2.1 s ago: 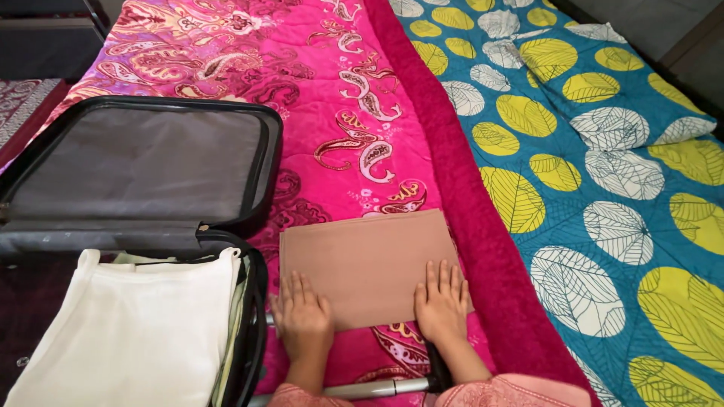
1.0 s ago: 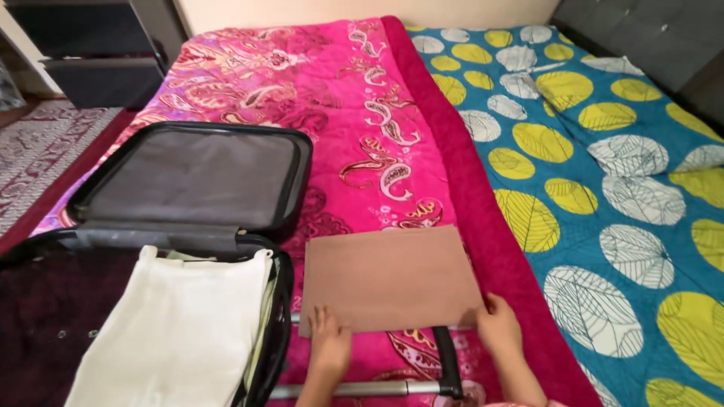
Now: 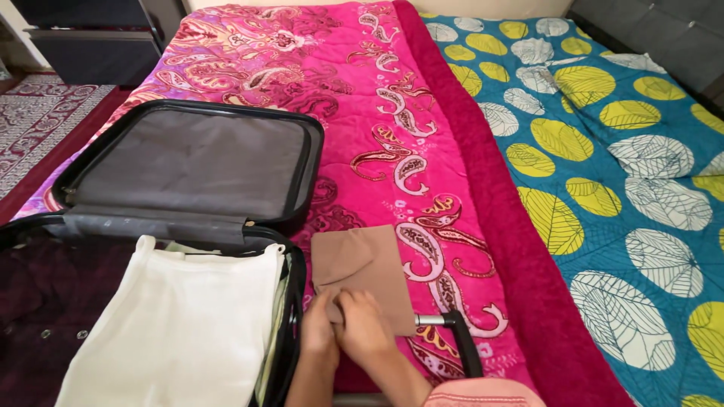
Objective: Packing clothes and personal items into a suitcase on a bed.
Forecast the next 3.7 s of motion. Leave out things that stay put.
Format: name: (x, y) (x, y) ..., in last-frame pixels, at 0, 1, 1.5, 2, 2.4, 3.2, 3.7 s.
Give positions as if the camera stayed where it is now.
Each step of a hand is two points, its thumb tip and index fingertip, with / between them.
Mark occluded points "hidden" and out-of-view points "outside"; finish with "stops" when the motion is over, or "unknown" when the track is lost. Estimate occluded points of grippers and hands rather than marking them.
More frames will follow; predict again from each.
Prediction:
folded tan garment: (362, 275) (411, 304) (276, 259) (180, 324) (419, 289) stops
black hard-shell suitcase: (156, 249) (156, 249) (156, 249) (156, 249) (156, 249) (164, 266) (297, 250)
left hand: (325, 291)/(332, 287) (365, 288)/(364, 285) (223, 248)/(222, 231) (154, 324)/(149, 307) (25, 340)/outside outside (100, 364)/(91, 362)
right hand: (341, 320)/(339, 301) (441, 277)/(436, 285) (359, 208)/(360, 212) (259, 326)/(276, 285) (321, 287)/(345, 268) (354, 321)/(366, 307) (469, 282)/(476, 271)

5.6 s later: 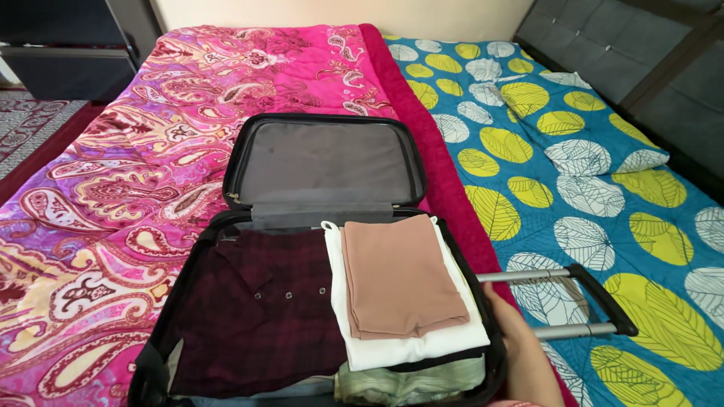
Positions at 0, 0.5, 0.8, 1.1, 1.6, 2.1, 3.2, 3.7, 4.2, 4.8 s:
right hand: (482, 283)/(453, 290) (502, 295)/(505, 308) (531, 271)/(534, 283) (377, 276)/(381, 260) (382, 276)/(373, 258) (366, 281)/(362, 261) (352, 283)/(344, 266) (355, 280)/(347, 271) (428, 258)/(431, 250) (450, 264)/(446, 262)

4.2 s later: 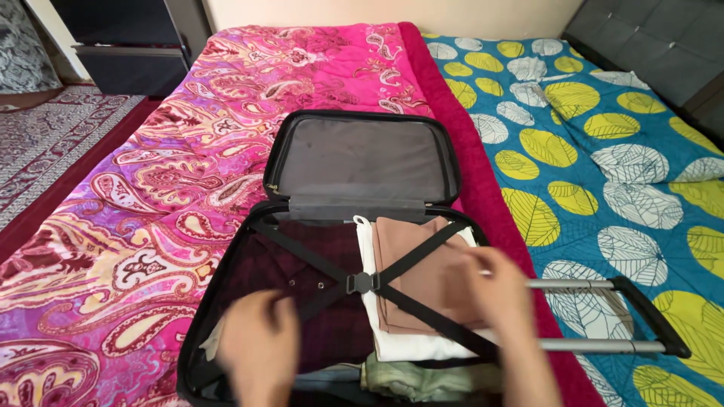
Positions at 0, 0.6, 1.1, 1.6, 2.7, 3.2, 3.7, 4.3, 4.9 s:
black hard-shell suitcase: (358, 251) (353, 244) (361, 248) (366, 233) (360, 236) (268, 261) (269, 263) (309, 242) (367, 256)
left hand: (285, 304)/(270, 297) (223, 353)/(169, 376) (231, 268)/(225, 274) (271, 321)/(264, 331) (213, 250)/(210, 269) unknown
right hand: (464, 261)/(467, 253) (485, 269)/(481, 266) (445, 334)/(463, 302) (516, 253)/(517, 245) unknown

